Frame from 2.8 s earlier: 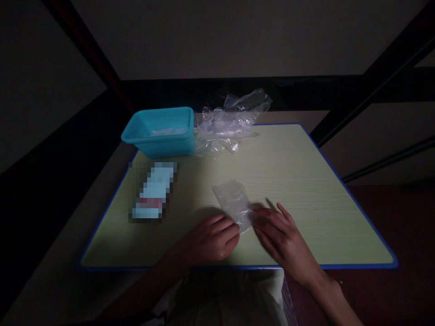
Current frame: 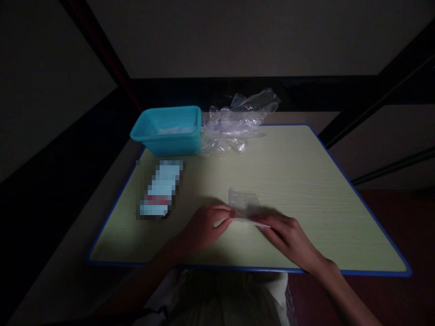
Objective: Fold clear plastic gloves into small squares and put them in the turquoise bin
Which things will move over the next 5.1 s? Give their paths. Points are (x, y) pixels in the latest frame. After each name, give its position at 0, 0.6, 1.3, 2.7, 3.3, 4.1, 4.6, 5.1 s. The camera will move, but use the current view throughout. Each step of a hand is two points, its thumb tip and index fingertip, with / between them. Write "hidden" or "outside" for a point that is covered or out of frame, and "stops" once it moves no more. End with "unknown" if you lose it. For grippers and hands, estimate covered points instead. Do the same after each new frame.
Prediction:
left hand: (230, 218)/(237, 220) (230, 210)/(229, 201) (231, 211)/(228, 188) (225, 204)/(232, 191) (239, 236)/(238, 202) (246, 233)/(243, 197) (245, 228)/(243, 196) unknown
right hand: (261, 226)/(251, 225) (253, 200)/(254, 209) (256, 200)/(252, 204) (258, 199)/(254, 194) (237, 241)/(238, 204) (237, 231)/(245, 192) (239, 225)/(242, 192) (238, 227)/(240, 192)

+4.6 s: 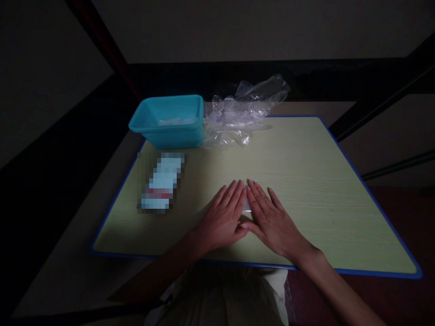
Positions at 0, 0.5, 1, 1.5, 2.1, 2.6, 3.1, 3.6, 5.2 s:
right hand: (241, 221)/(245, 187) (240, 222)/(243, 187) (243, 225)/(248, 187) (253, 213)/(248, 210) (246, 205)/(239, 206) (250, 205)/(237, 201) (258, 195)/(253, 202) (252, 191)/(259, 178) (246, 199)/(243, 185)

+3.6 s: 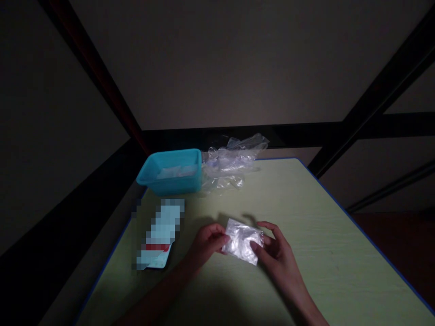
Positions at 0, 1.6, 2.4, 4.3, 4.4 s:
folded clear plastic glove: (243, 241) (246, 243) hidden (325, 242) (321, 242)
turquoise plastic bin: (173, 171) (173, 171) (173, 171) (235, 226) (235, 225)
left hand: (233, 238)/(224, 240) (238, 246)/(229, 243) (178, 182)/(173, 184) (233, 258)/(230, 251) (233, 258)/(229, 249)
right hand: (252, 242)/(257, 225) (247, 250)/(243, 233) unknown

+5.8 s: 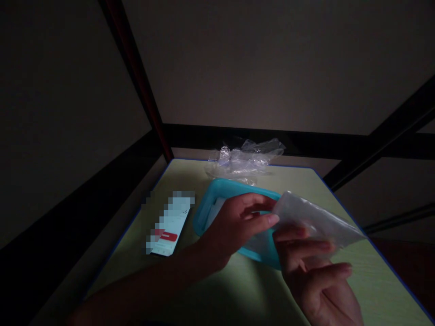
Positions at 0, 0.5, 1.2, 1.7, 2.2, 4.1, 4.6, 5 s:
folded clear plastic glove: (314, 224) (266, 188) (261, 218) (259, 220) hidden (257, 231) stops
left hand: (280, 219)/(279, 210) (248, 181)/(247, 178) (254, 208)/(259, 212) (256, 206)/(261, 211) unknown
right hand: (297, 234)/(299, 226) (354, 257)/(391, 244) (364, 255)/(356, 240) (356, 256)/(348, 245) (358, 263)/(343, 252) unknown

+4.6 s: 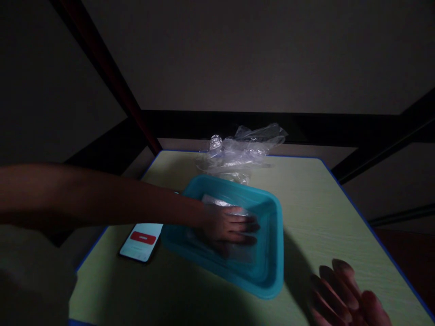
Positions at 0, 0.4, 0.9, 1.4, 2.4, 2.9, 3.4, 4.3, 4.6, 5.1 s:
folded clear plastic glove: (239, 240) (239, 243) (233, 251) (233, 251) (233, 251) hidden hidden hidden hidden hidden
turquoise plastic bin: (227, 234) (227, 234) (227, 234) (227, 234) (223, 225) (169, 156) (171, 158) (175, 161) stops
left hand: (230, 256)/(251, 241) (229, 254)/(252, 242) (223, 252)/(251, 245) (214, 248)/(242, 246) (183, 193)/(176, 201) (130, 156)/(127, 164) unknown

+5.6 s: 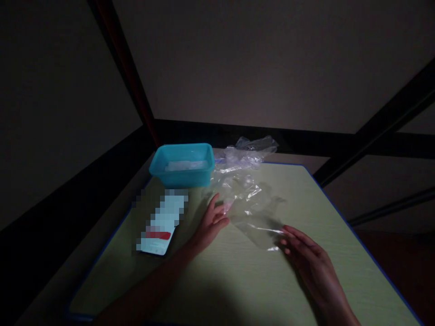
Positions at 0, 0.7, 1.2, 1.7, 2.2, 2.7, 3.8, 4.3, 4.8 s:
clear plastic glove: (253, 214) (258, 227) (255, 238) (256, 246) (255, 245) (253, 243) (254, 241) (286, 266) (267, 260)
left hand: (231, 219)/(221, 193) (240, 240)/(228, 194) (231, 234)/(220, 199) (249, 276)/(259, 269) (254, 305)/(268, 274) (244, 267)/(257, 251) (220, 218)/(222, 217) (213, 199)/(233, 211) (229, 215)/(230, 208)
right hand: (289, 237)/(285, 227) (281, 246)/(279, 234) (273, 264)/(266, 244) (278, 238)/(267, 232) (238, 228)/(228, 209) (266, 203)/(258, 198) (259, 280)/(253, 289) (305, 242)/(311, 246) (297, 218)/(298, 220)

